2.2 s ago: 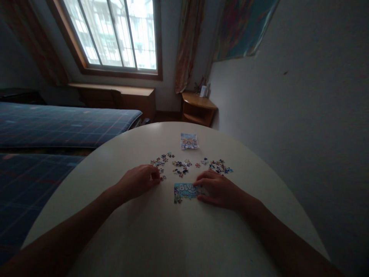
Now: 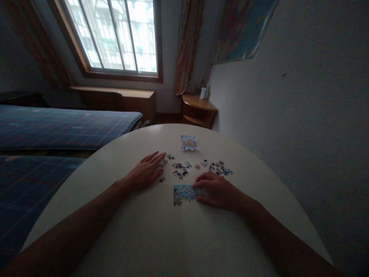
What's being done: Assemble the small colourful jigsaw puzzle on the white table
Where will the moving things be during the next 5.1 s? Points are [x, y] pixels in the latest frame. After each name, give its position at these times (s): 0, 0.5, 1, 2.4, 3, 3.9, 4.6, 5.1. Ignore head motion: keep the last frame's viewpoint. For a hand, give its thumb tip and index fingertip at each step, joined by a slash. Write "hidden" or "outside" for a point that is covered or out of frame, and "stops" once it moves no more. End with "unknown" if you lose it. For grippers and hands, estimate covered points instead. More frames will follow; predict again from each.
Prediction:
left hand: [161, 169]/[166, 154] [164, 170]/[168, 153] [168, 178]/[179, 168] [186, 196]/[187, 192] [187, 218]/[198, 201] [186, 217]/[196, 202] [179, 195]/[186, 190] [173, 190]/[179, 182]
right hand: [198, 199]/[193, 189] [198, 199]/[193, 188] [198, 199]/[193, 189] [191, 192]/[188, 189] [205, 186]/[202, 186] [200, 190]/[198, 189] [200, 197]/[196, 193] [202, 194]/[199, 189]

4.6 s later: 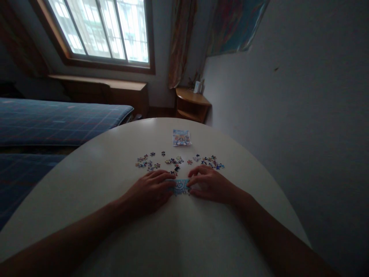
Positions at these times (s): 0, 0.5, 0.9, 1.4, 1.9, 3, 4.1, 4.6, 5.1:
left hand: [170, 192]/[178, 186] [164, 186]/[171, 178] [166, 190]/[172, 181] [167, 190]/[172, 179] [167, 192]/[172, 180] [166, 196]/[177, 183] [173, 207]/[183, 187] [176, 208]/[185, 187] [172, 206]/[181, 188]
right hand: [192, 192]/[188, 189] [194, 189]/[191, 184] [193, 188]/[188, 180] [194, 188]/[188, 180] [194, 185]/[188, 179] [194, 187]/[189, 183] [192, 188]/[190, 188] [187, 193]/[183, 187] [193, 190]/[191, 189]

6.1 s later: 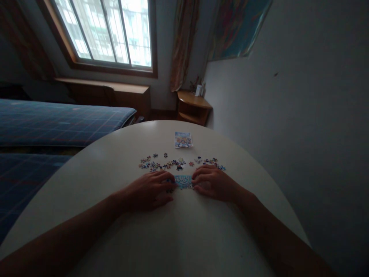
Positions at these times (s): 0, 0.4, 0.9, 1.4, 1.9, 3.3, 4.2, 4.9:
left hand: [170, 198]/[178, 190] [164, 190]/[170, 192] [159, 193]/[167, 195] [158, 174]/[165, 169] [161, 173]/[169, 168] [150, 168]/[151, 168] [164, 173]/[167, 166] [168, 181]/[175, 174]
right hand: [196, 188]/[193, 186] [196, 185]/[195, 186] [196, 188]/[195, 186] [196, 188]/[194, 185] [196, 188]/[194, 185] [196, 186]/[193, 183] [193, 185]/[189, 178] [192, 169]/[188, 161]

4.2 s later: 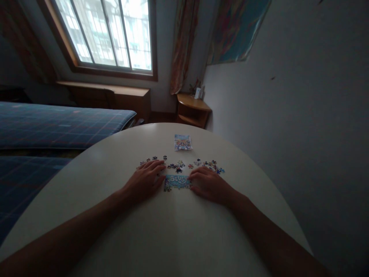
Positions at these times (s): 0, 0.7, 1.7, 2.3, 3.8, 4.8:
partly assembled blue jigsaw section: [178, 182] [180, 185] [175, 173] [179, 178] [179, 183] [183, 181]
pale yellow jigsaw piece: [197, 163] hidden hidden [181, 194] [178, 191] [179, 190]
dark blue jigsaw piece: hidden hidden hidden [218, 179] [218, 179] [207, 182]
left hand: [163, 176]/[166, 168] [167, 184]/[174, 176] [164, 181]/[168, 179] [167, 188]/[175, 181] [169, 191]/[178, 186] [169, 191]/[177, 191]
right hand: [192, 187]/[188, 181] [191, 172]/[188, 163] [197, 189]/[190, 188] [181, 199]/[188, 199] [181, 192]/[179, 191] [209, 183]/[205, 180]

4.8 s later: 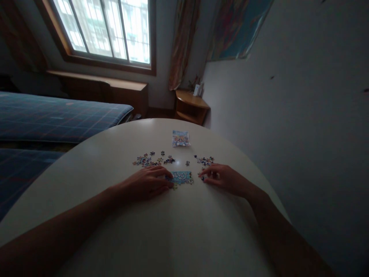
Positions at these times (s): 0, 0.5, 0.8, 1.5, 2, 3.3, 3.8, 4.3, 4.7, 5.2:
multicoloured jigsaw piece: hidden hidden [214, 174] [215, 177] [185, 182] [170, 188] [170, 191] [170, 192] stops
right hand: [205, 180]/[202, 176] [207, 184]/[206, 181] [217, 174]/[213, 173] [216, 178]/[217, 176] [190, 181]/[187, 181] [174, 191]/[174, 192] [175, 194]/[174, 196] [175, 195]/[174, 197] [217, 162]/[214, 161] [219, 170]/[218, 168]

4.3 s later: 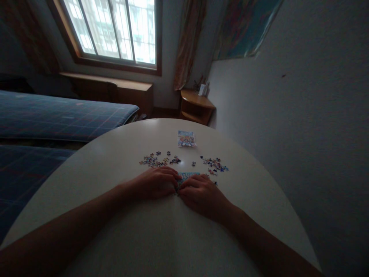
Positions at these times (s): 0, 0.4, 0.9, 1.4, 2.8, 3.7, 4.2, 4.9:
right hand: [181, 195]/[179, 197] [224, 164]/[220, 162] [226, 171]/[225, 169] [225, 172]/[224, 169] [218, 167]/[217, 167] [210, 166]/[208, 159] [220, 164]/[215, 159] [219, 165]/[216, 163]

